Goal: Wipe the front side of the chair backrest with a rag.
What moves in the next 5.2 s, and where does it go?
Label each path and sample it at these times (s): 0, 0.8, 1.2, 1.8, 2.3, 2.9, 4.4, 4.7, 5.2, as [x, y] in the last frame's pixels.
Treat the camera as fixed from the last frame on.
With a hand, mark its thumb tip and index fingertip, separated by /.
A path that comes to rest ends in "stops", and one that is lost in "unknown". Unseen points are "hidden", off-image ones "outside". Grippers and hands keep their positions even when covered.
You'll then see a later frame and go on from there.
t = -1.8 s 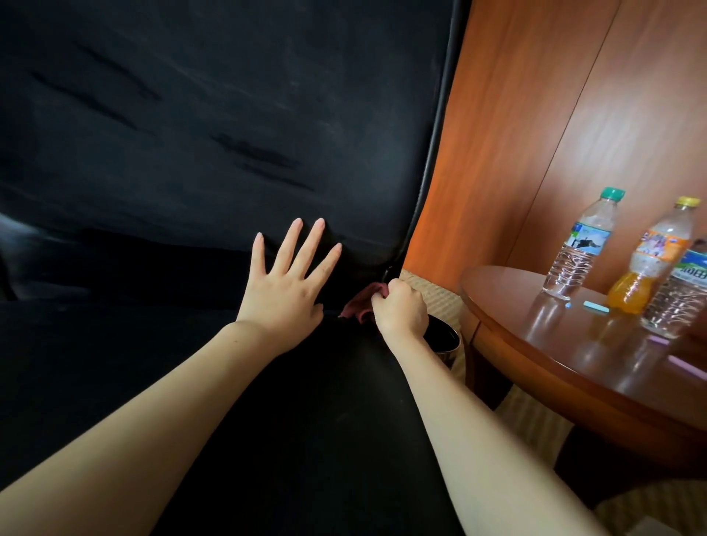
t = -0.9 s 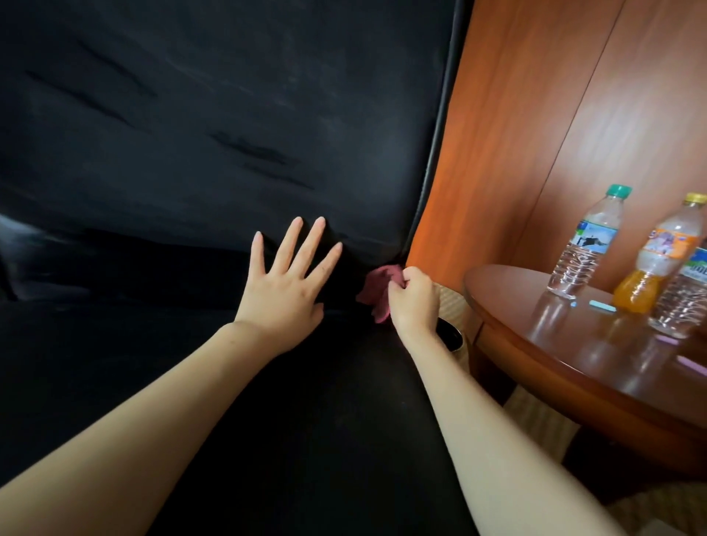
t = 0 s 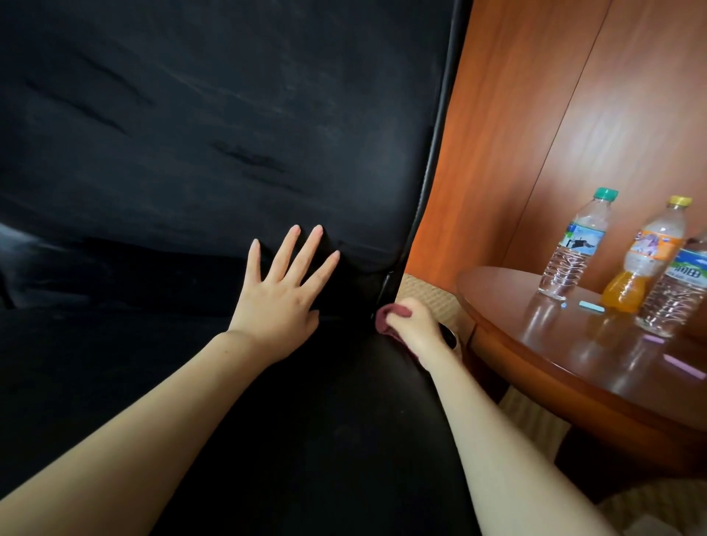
dark red rag: [387, 318] [400, 304] [393, 322] [389, 319] [395, 305] [411, 284] [396, 318] [404, 322] [407, 320]
left hand: [307, 317]/[328, 253] [326, 307]/[344, 249] [326, 308]/[344, 249] [326, 307]/[342, 250] [325, 305]/[342, 251] [327, 311]/[343, 256] [327, 310]/[339, 259] [326, 310]/[338, 260] [319, 320]/[330, 270]
right hand: [390, 319]/[385, 316] [402, 296]/[401, 311] [385, 323]/[390, 339] [377, 319]/[385, 336] [394, 295]/[396, 309] [408, 275]/[407, 290] [392, 298]/[387, 308] [393, 286]/[389, 289] [411, 294]/[400, 300]

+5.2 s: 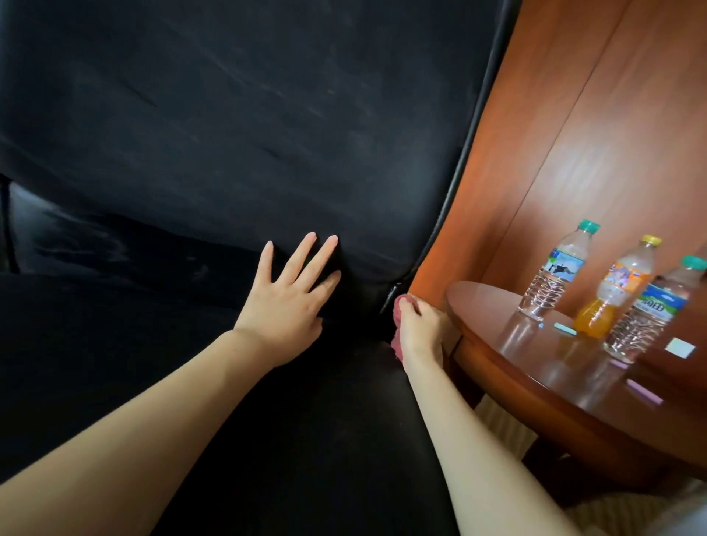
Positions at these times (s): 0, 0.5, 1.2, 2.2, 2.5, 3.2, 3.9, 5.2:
dark red rag: [399, 326] [415, 335] [651, 220] [541, 312] [440, 350] [426, 387] hidden hidden
black leather office chair: [226, 216] [226, 216] [226, 216] [395, 106] [346, 138] [395, 176] hidden hidden
left hand: [316, 319]/[332, 270] [319, 349]/[341, 298] [574, 226]/[616, 152] [538, 190]/[516, 193] [431, 262]/[408, 245] [462, 230]/[432, 163] unknown
right hand: [405, 301]/[394, 306] [420, 328]/[411, 347] [639, 209]/[641, 206] [550, 214]/[537, 202] [450, 295]/[448, 284] [431, 378]/[422, 367] unknown

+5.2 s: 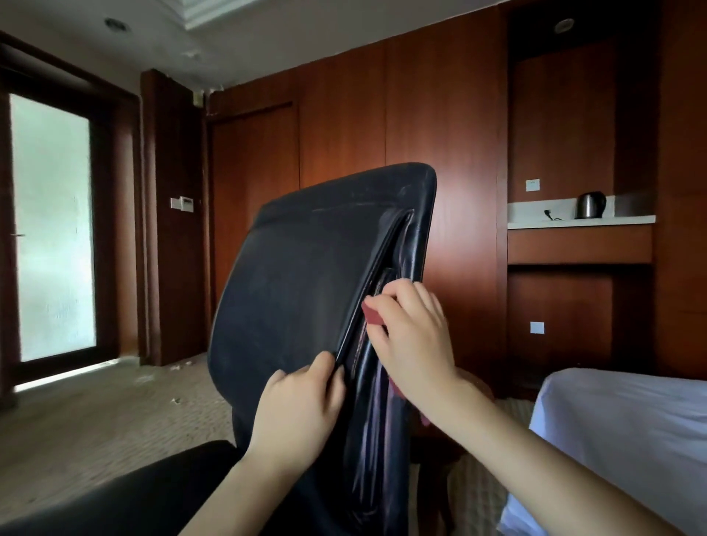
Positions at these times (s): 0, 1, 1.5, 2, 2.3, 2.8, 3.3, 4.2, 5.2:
dark red rag: [373, 314] [402, 267] [422, 425] [447, 298] [449, 298] [438, 450] [434, 323] [423, 471] [379, 535]
black leather office chair: [309, 348] [310, 356] [293, 360] [292, 347] [289, 343] [291, 353] [295, 353] [297, 365] [303, 370]
left hand: [340, 371]/[326, 385] [330, 390]/[320, 401] [328, 392]/[325, 405] [331, 387]/[326, 398] [329, 389]/[324, 400] [335, 392]/[324, 405] [339, 399]/[323, 400] [342, 371]/[326, 382] [337, 404]/[322, 410]
right hand: [376, 318]/[373, 302] [405, 226]/[410, 200] [414, 369]/[404, 348] [433, 238]/[429, 232] [437, 249]/[422, 240] [405, 369]/[404, 374] [414, 262]/[413, 262] [403, 383]/[395, 366] [360, 478]/[366, 485]

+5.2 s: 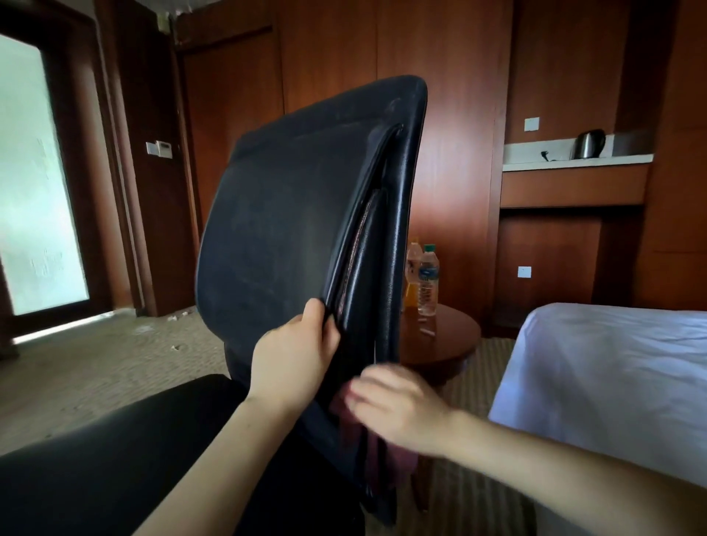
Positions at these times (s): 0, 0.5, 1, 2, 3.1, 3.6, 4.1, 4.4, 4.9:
dark red rag: [370, 437] [386, 375] [398, 501] [402, 486] [362, 409] [330, 462] [316, 315] [320, 467] [385, 484]
black leather office chair: [293, 293] [293, 288] [282, 298] [282, 297] [284, 304] [280, 310] [270, 302] [277, 310] [285, 312]
left hand: [328, 327]/[313, 330] [328, 329]/[314, 328] [325, 335]/[315, 333] [330, 339]/[315, 334] [286, 363]/[283, 367] [289, 374]/[292, 378] [271, 372]/[281, 370] [252, 386]/[264, 384] [378, 425]/[388, 414]
right hand: [351, 390]/[358, 397] [379, 313]/[376, 313] [377, 460]/[385, 462] [373, 436]/[378, 437] [360, 354]/[356, 356] [349, 415]/[349, 427] [344, 267]/[336, 262] [335, 429]/[337, 439] [358, 426]/[348, 380]

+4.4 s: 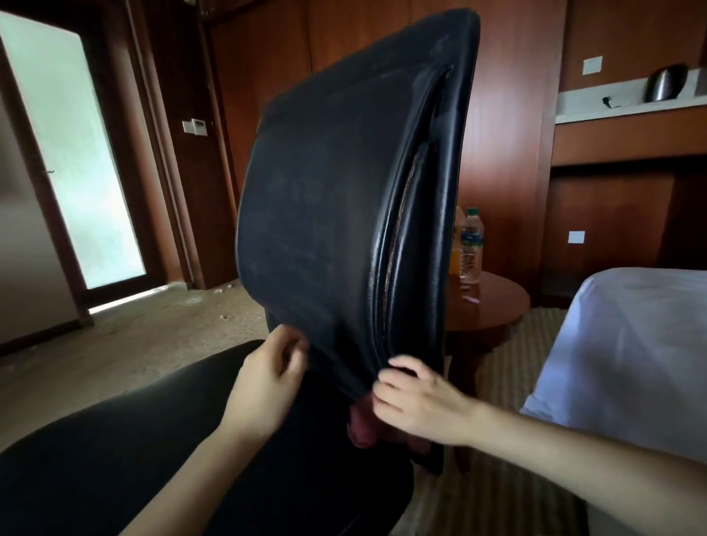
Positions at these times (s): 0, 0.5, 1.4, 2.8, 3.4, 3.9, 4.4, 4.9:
dark red rag: [370, 425] [441, 443] [445, 483] [383, 404] [391, 383] [438, 175] [466, 64] [419, 68]
black leather office chair: [326, 271] [333, 272] [325, 271] [323, 287] [330, 255] [335, 230] [332, 218] [330, 211]
left hand: [302, 347]/[314, 345] [431, 387]/[440, 377] [347, 350]/[353, 340] [269, 422]/[276, 414] [356, 293]/[350, 277] [427, 268]/[384, 198] [406, 307]/[367, 267] [418, 255]/[366, 241]
right hand: [384, 390]/[385, 400] [412, 386]/[400, 341] [412, 431]/[412, 434] [403, 406]/[410, 408] [402, 383]/[408, 396] [468, 114]/[447, 112] outside [436, 73]/[410, 67]

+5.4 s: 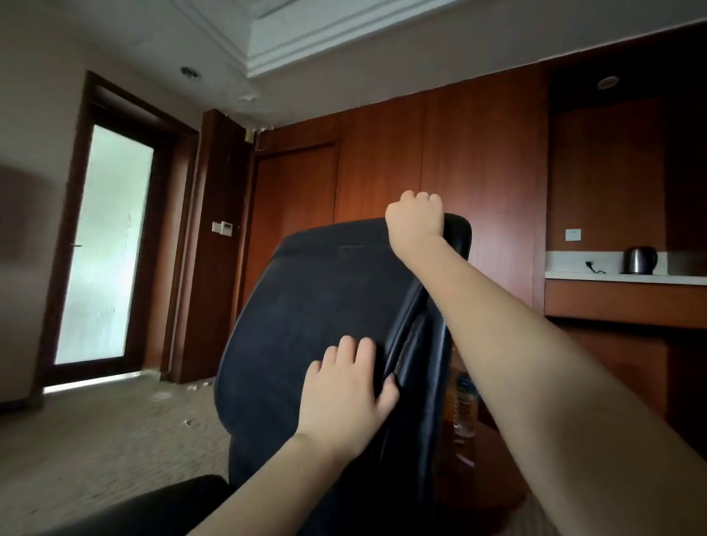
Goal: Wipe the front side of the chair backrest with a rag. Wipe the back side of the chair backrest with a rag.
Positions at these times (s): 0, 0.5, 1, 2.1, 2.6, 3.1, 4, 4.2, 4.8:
dark red rag: [417, 266] [413, 284] [425, 266] [458, 180] outside hidden hidden hidden hidden
black leather office chair: [320, 359] [327, 352] [320, 373] [344, 441] [224, 427] [124, 347] [117, 298] [95, 295] [95, 291]
left hand: [387, 377]/[366, 369] [377, 381]/[367, 392] [370, 379]/[362, 394] [303, 422]/[279, 436] outside unknown
right hand: [403, 231]/[400, 214] [396, 240]/[385, 230] [408, 218]/[401, 215] [466, 94]/[453, 82] unknown

